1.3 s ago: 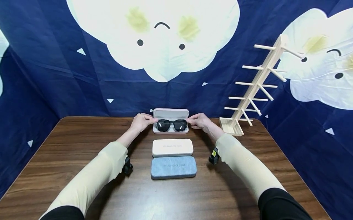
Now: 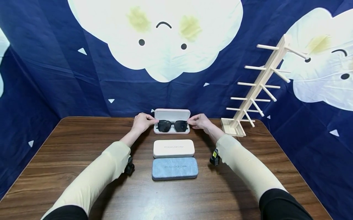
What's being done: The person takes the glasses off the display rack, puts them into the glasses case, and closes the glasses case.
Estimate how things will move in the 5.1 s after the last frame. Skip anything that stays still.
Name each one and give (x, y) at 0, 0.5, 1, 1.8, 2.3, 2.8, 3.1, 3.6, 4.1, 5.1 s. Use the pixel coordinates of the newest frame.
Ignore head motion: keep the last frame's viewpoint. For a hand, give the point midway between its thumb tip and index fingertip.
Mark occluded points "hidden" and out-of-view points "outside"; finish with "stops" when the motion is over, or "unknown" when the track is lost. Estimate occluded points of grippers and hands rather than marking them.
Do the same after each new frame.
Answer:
left hand: (151, 121) (150, 120) (149, 112) (153, 115) (153, 115) (153, 117) (153, 118) (153, 118) (153, 119) (151, 124)
right hand: (183, 122) (183, 122) (184, 116) (183, 115) (182, 116) (182, 118) (182, 119) (182, 120) (182, 121) (182, 125)

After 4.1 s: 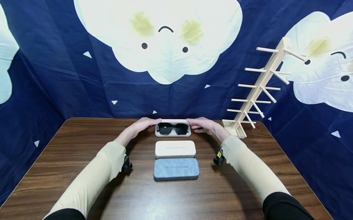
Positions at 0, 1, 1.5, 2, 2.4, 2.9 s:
left hand: (154, 121) (153, 125) stops
right hand: (183, 122) (184, 127) stops

